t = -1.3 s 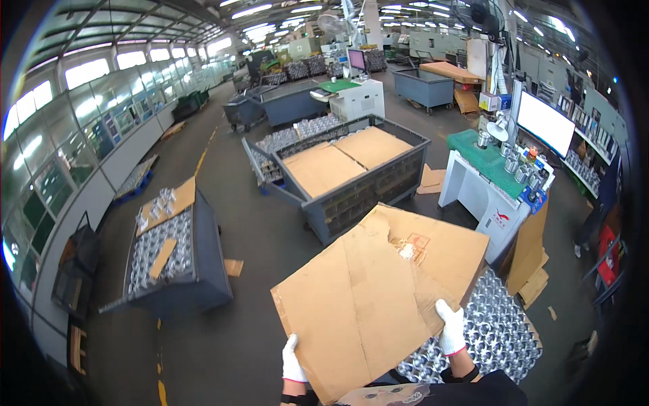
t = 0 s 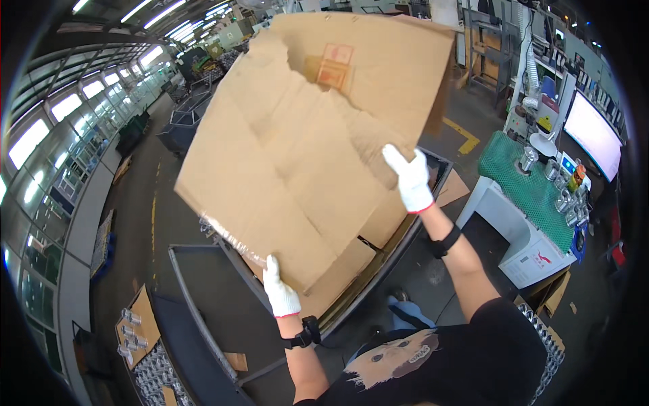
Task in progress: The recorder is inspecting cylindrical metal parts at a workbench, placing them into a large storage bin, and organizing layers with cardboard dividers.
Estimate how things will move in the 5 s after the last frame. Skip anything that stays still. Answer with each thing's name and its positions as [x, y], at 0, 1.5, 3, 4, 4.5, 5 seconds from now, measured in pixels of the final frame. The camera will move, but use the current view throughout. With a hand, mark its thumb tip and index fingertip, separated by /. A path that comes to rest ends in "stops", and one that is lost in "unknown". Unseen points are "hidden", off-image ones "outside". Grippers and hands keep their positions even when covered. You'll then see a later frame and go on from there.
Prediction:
torn cardboard sheet: [284, 173] [260, 308] [297, 310] [305, 378] hidden hidden
cardboard sheet with red stamp: [370, 76] [335, 193] stops
left hand: [270, 258]/[271, 248] [299, 349]/[298, 356] [293, 374]/[284, 374] [312, 387]/[313, 389] [385, 324]/[383, 326] [447, 248]/[445, 252]
right hand: [386, 152]/[385, 145] [326, 228]/[322, 232] [393, 277]/[397, 289] [447, 301]/[451, 307] [477, 318]/[475, 328] [557, 208]/[563, 203]

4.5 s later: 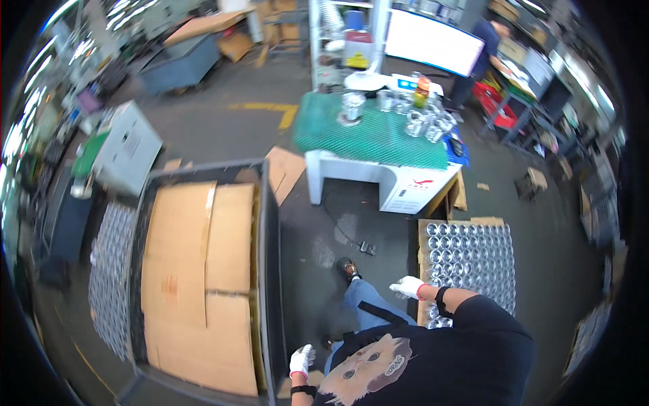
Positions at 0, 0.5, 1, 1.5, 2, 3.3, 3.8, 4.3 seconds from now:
shiny metal piston: [416, 124] [418, 125] [375, 148] [322, 114] [394, 146] [351, 103] [349, 97] [349, 97]
shiny metal piston: [352, 106] [352, 106] [352, 106] [352, 106] hidden [289, 145] [312, 108] [316, 139]
left hand: [310, 345]/[311, 347] [308, 253]/[309, 256] [305, 188]/[310, 191] [302, 116]/[313, 120] [363, 117]/[352, 108] [303, 151]/[274, 148] [328, 130]/[290, 106] [323, 162]/[304, 142]
right hand: [390, 286]/[396, 293] [412, 134]/[417, 126] [378, 151]/[381, 151] [342, 119]/[339, 108] [401, 146]/[395, 153] [346, 117]/[354, 109] [353, 138]/[349, 145] [321, 142]/[316, 148]

